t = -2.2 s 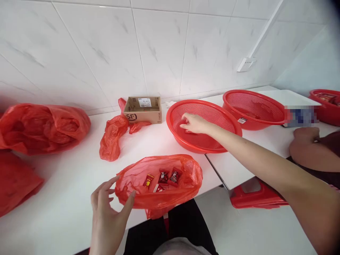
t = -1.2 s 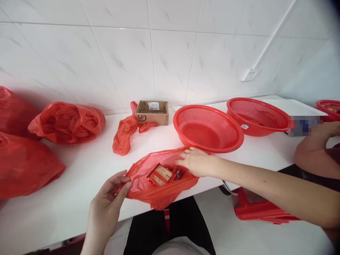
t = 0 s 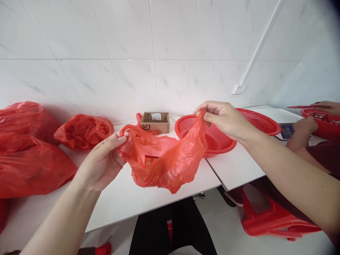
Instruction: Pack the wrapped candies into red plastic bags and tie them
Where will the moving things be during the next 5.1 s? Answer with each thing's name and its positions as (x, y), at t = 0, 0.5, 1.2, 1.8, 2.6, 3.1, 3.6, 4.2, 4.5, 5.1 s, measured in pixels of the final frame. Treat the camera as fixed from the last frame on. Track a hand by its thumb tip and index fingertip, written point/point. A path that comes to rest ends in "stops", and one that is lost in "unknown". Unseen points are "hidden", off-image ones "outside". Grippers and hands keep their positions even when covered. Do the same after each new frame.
red plastic bag: (165, 163) (161, 165) (165, 165) (165, 171) (170, 168) (161, 184) (161, 182) (160, 178) (163, 178) (165, 181)
left hand: (126, 137)/(126, 136) (138, 141)/(140, 124) (152, 128)/(158, 136) (161, 135)/(165, 142) (145, 175)/(147, 178) (161, 158)/(164, 153) (154, 158)/(159, 155) (151, 164)/(152, 156) (152, 167)/(156, 161) (160, 166)/(163, 164)
right hand: (197, 115)/(195, 117) (187, 121)/(184, 123) (187, 169)/(189, 175) (169, 148)/(168, 149) (184, 136)/(184, 142) (161, 140)/(160, 145) (166, 161)/(166, 168) (168, 162)/(166, 167) (172, 159)/(171, 164) (169, 164)/(166, 159)

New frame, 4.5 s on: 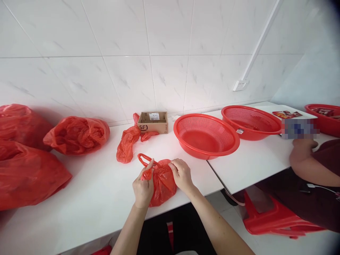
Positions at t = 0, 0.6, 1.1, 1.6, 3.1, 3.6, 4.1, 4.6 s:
red plastic bag: (161, 183) (164, 186) (165, 186) (164, 183) (158, 186) (161, 169) (165, 191) (156, 200)
left hand: (149, 172)/(154, 165) (158, 171)/(161, 167) (165, 173)/(165, 160) (147, 164)/(148, 157) (156, 156)/(153, 172) (154, 161)/(154, 160) (161, 172)/(154, 169) (152, 169)/(153, 163)
right hand: (171, 163)/(170, 168) (168, 168)/(164, 162) (163, 172)/(159, 166) (173, 159)/(174, 162) (161, 148)/(165, 155) (172, 157)/(170, 162) (165, 168)/(160, 165) (159, 171)/(159, 174)

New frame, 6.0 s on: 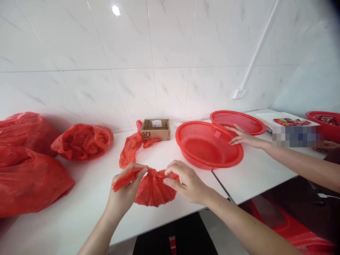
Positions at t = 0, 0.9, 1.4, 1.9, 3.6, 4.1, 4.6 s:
red plastic bag: hidden hidden hidden hidden hidden (111, 170) (163, 172)
right hand: (163, 182)/(164, 178) (92, 254)/(92, 219) (155, 204)/(153, 205) (159, 206)/(155, 205) (161, 207)/(155, 210) (146, 199)/(152, 176) (178, 167)/(179, 166)

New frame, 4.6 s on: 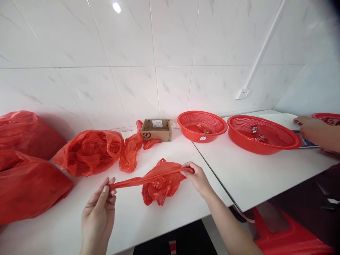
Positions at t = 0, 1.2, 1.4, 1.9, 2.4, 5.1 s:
red plastic bag: (166, 177) (192, 167) (188, 185) (178, 177) (164, 173) hidden
red plastic bag: (156, 193) (84, 166) (98, 205) stops
left hand: (111, 184)/(109, 178) (122, 168)/(112, 154) (166, 177)/(162, 162) (160, 177)/(156, 188) unknown
right hand: (181, 172)/(182, 170) (210, 165)/(209, 170) (202, 169)/(199, 174) (193, 172)/(190, 172) (196, 177)/(188, 169) (197, 156)/(197, 154)

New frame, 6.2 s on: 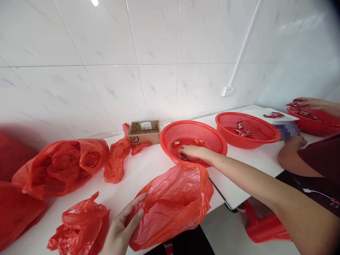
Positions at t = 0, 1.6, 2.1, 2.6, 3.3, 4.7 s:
red plastic bag: (173, 204) hidden hidden (168, 195) (164, 198) (165, 202)
handful of red wrapped candies: (183, 155) (170, 191) stops
handful of red wrapped candies: (199, 142) (182, 150) (186, 151) (175, 143) (166, 208) (166, 208)
right hand: (185, 158)/(182, 156) (181, 150)/(177, 147) (194, 157)/(184, 147) (173, 150)/(169, 148) unknown

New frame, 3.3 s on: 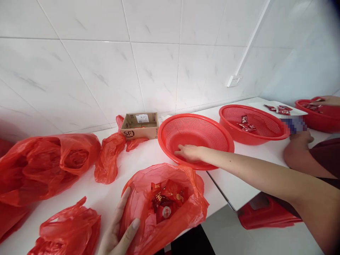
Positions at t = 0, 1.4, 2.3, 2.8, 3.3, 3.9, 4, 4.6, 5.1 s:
red plastic bag: (162, 205) (162, 210) (161, 208) (158, 210) (143, 208) (149, 212) (150, 217) (157, 198) (150, 190)
left hand: (136, 211)/(128, 189) (135, 217)/(126, 193) (128, 226)/(113, 200) (115, 224)/(112, 215) (66, 173)/(76, 148) (145, 150)/(140, 168) (144, 149)/(143, 167) (134, 166)/(144, 160) (112, 224)/(122, 216)

